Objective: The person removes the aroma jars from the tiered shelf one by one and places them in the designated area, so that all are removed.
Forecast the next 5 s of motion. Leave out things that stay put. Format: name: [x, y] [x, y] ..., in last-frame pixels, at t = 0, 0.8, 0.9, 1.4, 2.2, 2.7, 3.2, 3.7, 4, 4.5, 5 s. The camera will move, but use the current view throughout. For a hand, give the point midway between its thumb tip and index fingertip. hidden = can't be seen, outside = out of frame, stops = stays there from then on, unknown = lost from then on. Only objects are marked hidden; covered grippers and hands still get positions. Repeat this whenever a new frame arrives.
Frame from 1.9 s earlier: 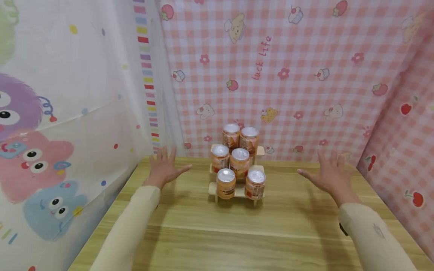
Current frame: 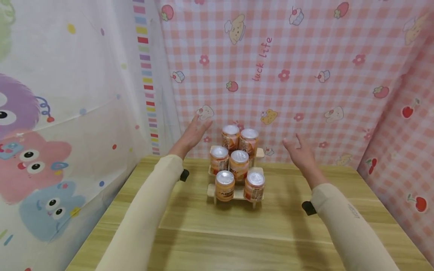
orange can-shaped aroma jar with silver lid: [231, 137] [231, 137] [231, 137] [231, 137] [231, 137] [217, 125] [180, 156] [199, 206] [217, 218] stops
left hand: [204, 116] [219, 121] [220, 123] [225, 129] [230, 133] [216, 118] [180, 149] [199, 196] [216, 208] [217, 205] [212, 162]

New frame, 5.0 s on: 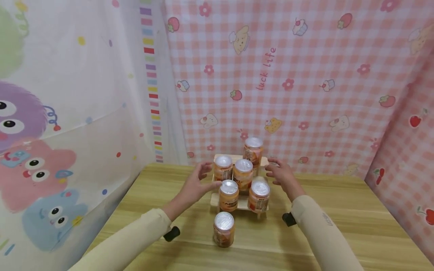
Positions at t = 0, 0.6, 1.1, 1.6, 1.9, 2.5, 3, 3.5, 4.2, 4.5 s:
orange can-shaped aroma jar with silver lid: [253, 150] [253, 150] [253, 150] [252, 150] [254, 148] [243, 132] [211, 154] [194, 195] [200, 222] [203, 224]
left hand: [216, 171] [237, 137] [251, 136] [255, 143] [256, 141] [244, 125] [214, 147] [196, 185] [202, 212] [205, 214]
right hand: [264, 161] [264, 161] [264, 161] [264, 161] [265, 160] [268, 168] [265, 175] [263, 179] stops

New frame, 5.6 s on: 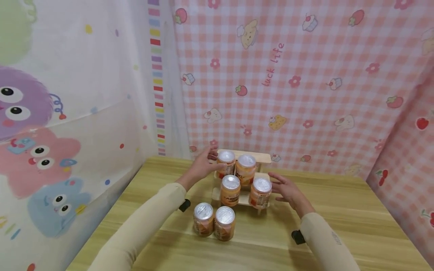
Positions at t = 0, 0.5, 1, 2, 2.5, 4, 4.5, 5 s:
orange can-shaped aroma jar with silver lid: [226, 163] [226, 163] [222, 160] [184, 183] [183, 203] [185, 217] stops
left hand: [222, 154] [226, 158] [221, 153] [184, 175] [184, 195] [198, 168] [214, 149] [220, 151]
right hand: [265, 176] [266, 177] [266, 176] [266, 176] [266, 176] [266, 176] [273, 169] [254, 158]

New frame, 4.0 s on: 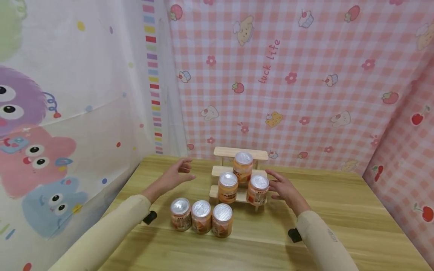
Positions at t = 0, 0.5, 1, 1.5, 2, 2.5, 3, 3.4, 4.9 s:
orange can-shaped aroma jar with silver lid: [243, 166] [243, 166] [243, 166] [243, 167] [243, 165] [255, 155] [274, 157] [278, 173] [243, 223]
left hand: [195, 166] [211, 147] [217, 149] stops
right hand: [263, 174] [270, 166] [251, 155] [243, 159] [241, 158] [252, 149] [272, 151] [277, 165] [244, 214]

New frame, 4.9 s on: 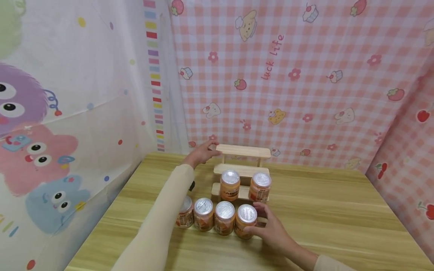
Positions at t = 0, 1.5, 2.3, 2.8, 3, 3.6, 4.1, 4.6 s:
orange can-shaped aroma jar with silver lid: [260, 187] [260, 187] [273, 196] [274, 215] [271, 221] stops
right hand: [246, 212] [258, 178] [269, 188] [270, 206] [268, 213] [262, 191] [237, 177] [229, 178]

